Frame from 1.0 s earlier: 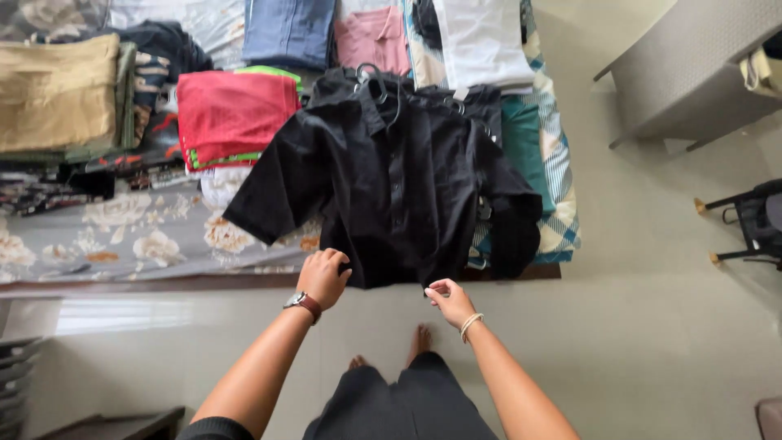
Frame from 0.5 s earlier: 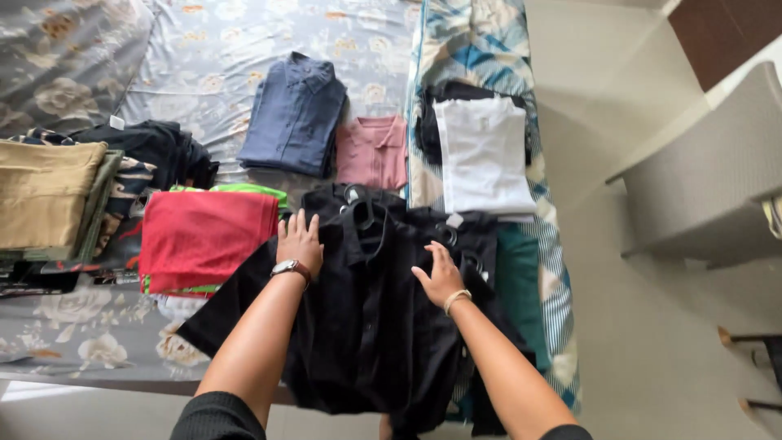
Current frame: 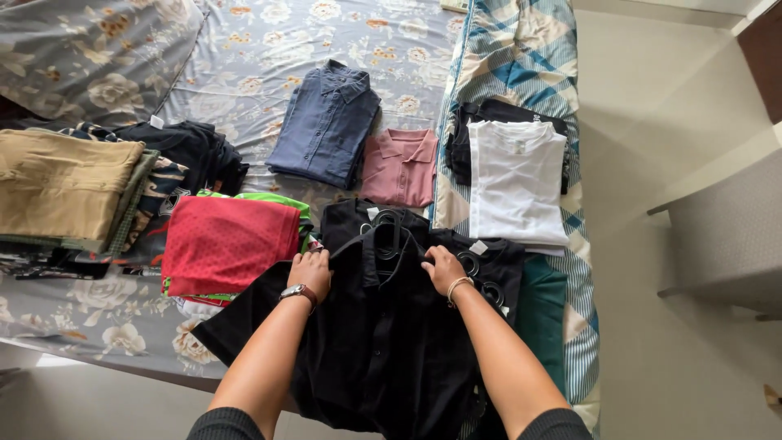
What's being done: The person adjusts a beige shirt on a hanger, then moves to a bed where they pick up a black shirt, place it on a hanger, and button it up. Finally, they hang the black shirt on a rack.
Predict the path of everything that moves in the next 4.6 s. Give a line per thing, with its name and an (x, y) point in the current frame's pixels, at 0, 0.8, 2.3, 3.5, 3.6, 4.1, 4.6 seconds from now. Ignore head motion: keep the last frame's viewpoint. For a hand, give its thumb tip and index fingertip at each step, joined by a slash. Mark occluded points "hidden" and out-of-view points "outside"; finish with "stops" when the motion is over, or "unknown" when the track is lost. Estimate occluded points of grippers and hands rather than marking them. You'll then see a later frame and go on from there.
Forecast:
black button-up shirt on a black hanger: (379, 328) outside outside outside outside outside outside
left hand: (331, 275)/(326, 260) (338, 385)/(334, 371) outside unknown
right hand: (421, 267)/(426, 260) outside outside unknown

